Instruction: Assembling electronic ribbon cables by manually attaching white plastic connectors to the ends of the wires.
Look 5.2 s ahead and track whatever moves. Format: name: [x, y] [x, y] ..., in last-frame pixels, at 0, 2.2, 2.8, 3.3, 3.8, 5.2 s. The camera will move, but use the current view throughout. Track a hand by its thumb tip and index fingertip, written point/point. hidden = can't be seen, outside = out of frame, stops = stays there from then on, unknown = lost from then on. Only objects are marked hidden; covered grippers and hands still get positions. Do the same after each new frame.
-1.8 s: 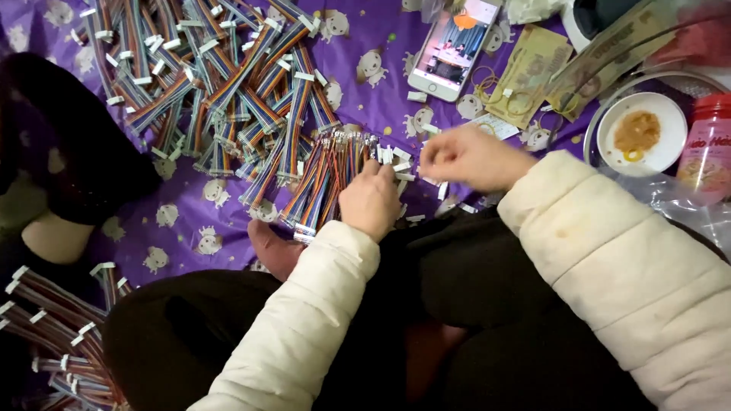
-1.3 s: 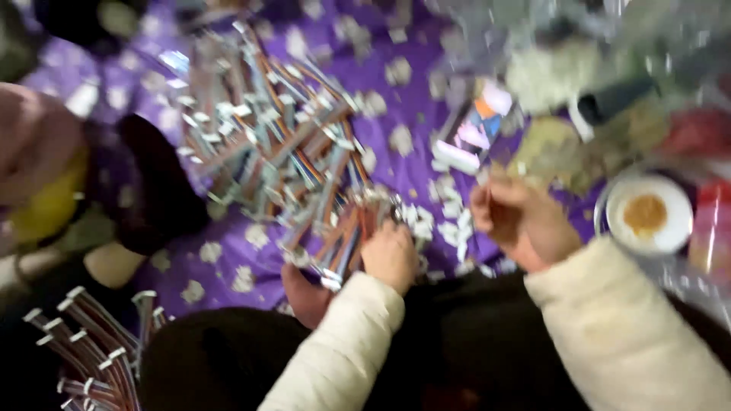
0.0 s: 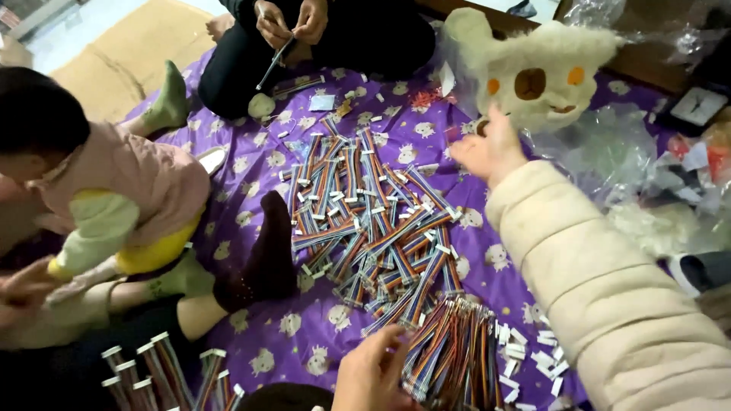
cream plush toy: [531, 74] [475, 73] [475, 73] [475, 73] hidden hidden
left hand: [406, 352]/[406, 335] [391, 194]/[388, 203] [371, 276]/[369, 272] [264, 139]/[265, 133] [262, 146]/[261, 146] outside
right hand: [494, 110]/[480, 128] [474, 325]/[463, 316] [499, 321]/[482, 307] unknown

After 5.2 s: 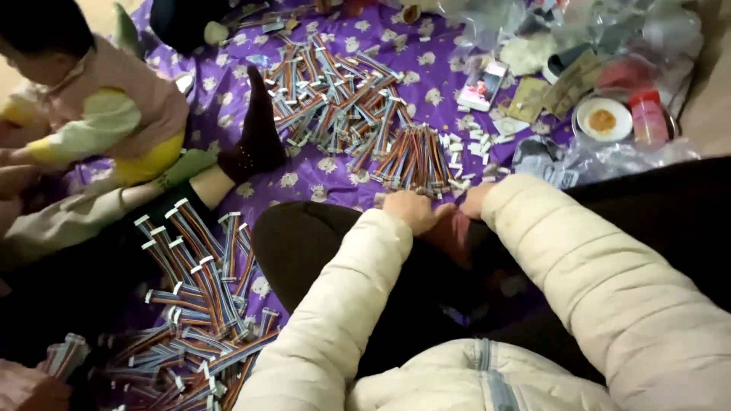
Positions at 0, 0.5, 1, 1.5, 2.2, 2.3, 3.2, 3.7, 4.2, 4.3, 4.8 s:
pile of ribbon cables with white connectors: [331, 97] [331, 97] [331, 97] [331, 97] [331, 97] [331, 97] [331, 97] [331, 97] [331, 97] [331, 97] [313, 91]
left hand: [452, 204]/[416, 211] [439, 271]/[405, 272] [437, 302]/[419, 303] [440, 314]/[426, 312] [417, 109]/[417, 106] [421, 113]/[420, 106] [449, 114]/[450, 114] [445, 121]/[448, 114] [435, 106]/[437, 96] [441, 93]/[446, 73] [368, 111]/[366, 90]
right hand: [454, 207]/[470, 205] [448, 256]/[464, 248] [426, 212]/[449, 201] [428, 190]/[438, 188] [523, 39]/[512, 51] [512, 50]/[506, 63] [500, 107]/[496, 115] [502, 105]/[497, 112] [501, 98]/[498, 108] [500, 99]/[496, 107] [500, 114]/[502, 115]

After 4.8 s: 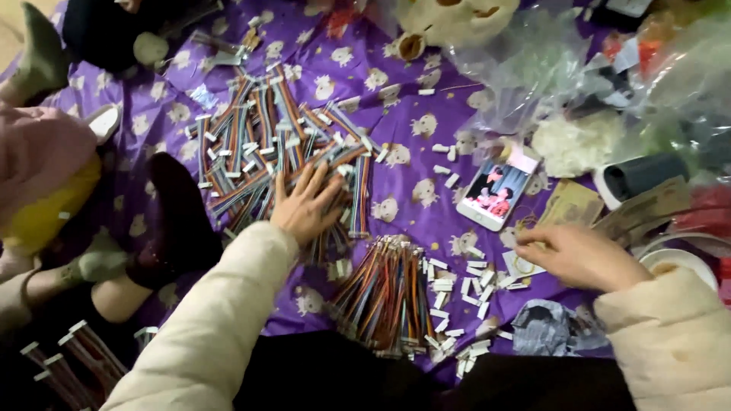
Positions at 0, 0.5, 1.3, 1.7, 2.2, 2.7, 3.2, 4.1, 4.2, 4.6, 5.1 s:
bundle of bare ribbon cables: [386, 295] [386, 295] [401, 314] [407, 292] [371, 268] [352, 259] stops
pile of ribbon cables with white connectors: [280, 160] [262, 176] stops
rainbow ribbon cable: hidden hidden hidden [436, 326] [436, 326] [436, 326] [436, 326] [398, 300] [390, 294] [388, 373] [394, 335]
left hand: [341, 212]/[342, 179] [378, 101]/[387, 92] [416, 321]/[372, 268] [410, 320]/[393, 264] [395, 311]/[385, 280] [408, 320]/[411, 312] [373, 346]/[375, 335] [423, 342]/[402, 332] [406, 337]/[392, 326] [389, 398]/[387, 400] [413, 387]/[408, 392]
right hand: [521, 254]/[524, 244] [507, 249]/[506, 240] [520, 292]/[505, 278] [489, 328]/[482, 314] [484, 333]/[480, 325] [445, 382]/[436, 379] [434, 356]/[419, 338] [472, 261]/[466, 284] [469, 258]/[471, 285] [457, 358]/[445, 359] [439, 390]/outside

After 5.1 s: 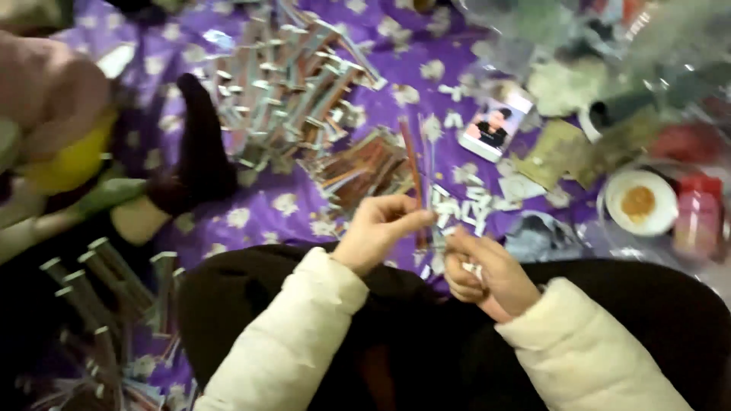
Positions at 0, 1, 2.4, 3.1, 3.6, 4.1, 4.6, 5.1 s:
rainbow ribbon cable: [417, 183] [423, 183] [424, 274] [409, 228] [398, 244] [398, 243] [401, 250] [399, 258]
white plastic connector: hidden hidden hidden hidden [439, 229] [440, 234] [432, 235] [436, 247]
handful of white plastic connectors: [473, 269] hidden hidden [470, 242] [470, 242] [467, 243] [463, 244] [468, 255]
left hand: [434, 218]/[428, 226] [446, 220]/[450, 220] [458, 244]/[459, 250] [439, 199]/[446, 207] [436, 244]/[440, 249] [435, 239]/[439, 243] [437, 252]/[439, 256] [435, 262]/[433, 270]
right hand: [449, 233]/[459, 264] [438, 251]/[445, 267] [464, 224]/[455, 237] [467, 232]/[450, 205] [446, 235]/[435, 218] [441, 235]/[427, 227] [440, 245]/[433, 230] [445, 254]/[435, 242]

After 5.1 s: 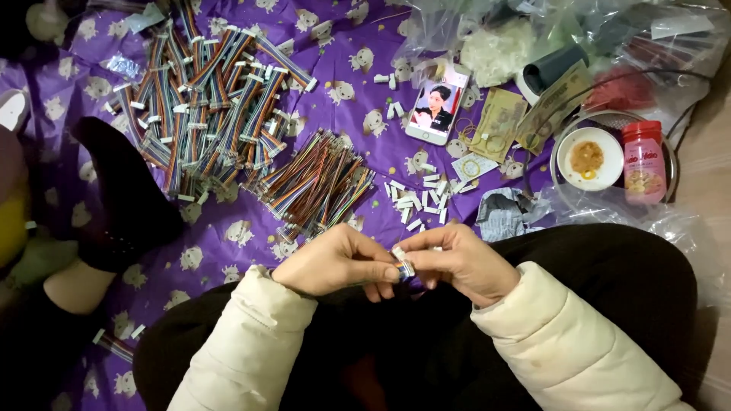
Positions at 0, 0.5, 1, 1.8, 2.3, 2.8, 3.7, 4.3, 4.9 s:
rainbow ribbon cable: [354, 283] [351, 279] [349, 283] [347, 284] [346, 283] [345, 283] [344, 282] [364, 275] [374, 265]
handful of white plastic connectors: [434, 255] [440, 269] [441, 271] [439, 272] [437, 272] [437, 272] [437, 262] [437, 251] [431, 255]
left hand: [395, 276]/[396, 283] [388, 268]/[388, 276] stops

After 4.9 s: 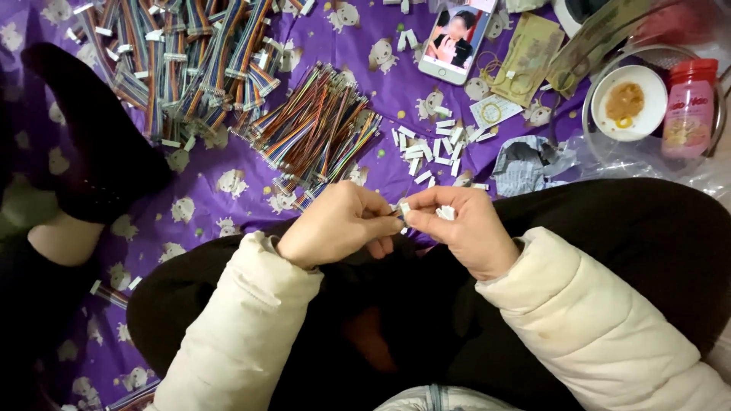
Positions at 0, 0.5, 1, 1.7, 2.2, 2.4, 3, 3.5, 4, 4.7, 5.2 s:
rainbow ribbon cable: [383, 223] [370, 238] [384, 205] hidden hidden hidden hidden hidden hidden hidden hidden
rainbow ribbon cable: hidden hidden hidden hidden hidden hidden hidden hidden [326, 155] [392, 163] [394, 177]
handful of white plastic connectors: [445, 212] [443, 215] [449, 204] [449, 216] hidden hidden hidden hidden hidden hidden [445, 265]
left hand: [394, 225]/[394, 239] [387, 224]/[393, 239] [392, 217]/[384, 235] [294, 138]/[288, 129] [295, 160]/[284, 155] [290, 150]/[282, 154] [345, 193]/[331, 185] [336, 189]/[327, 177] [334, 194]/[327, 186] [406, 235]/[412, 212] [402, 226]/[394, 231]
right hand: [406, 214]/[405, 201] [404, 219]/[402, 208] [408, 201]/[406, 194] [424, 164]/[413, 168] [415, 168]/[402, 175] [402, 183]/[389, 192] [362, 265]/[362, 280] [361, 259]/[365, 279] [374, 244]/[370, 255] [408, 236]/[412, 235] [421, 226]/[405, 252]

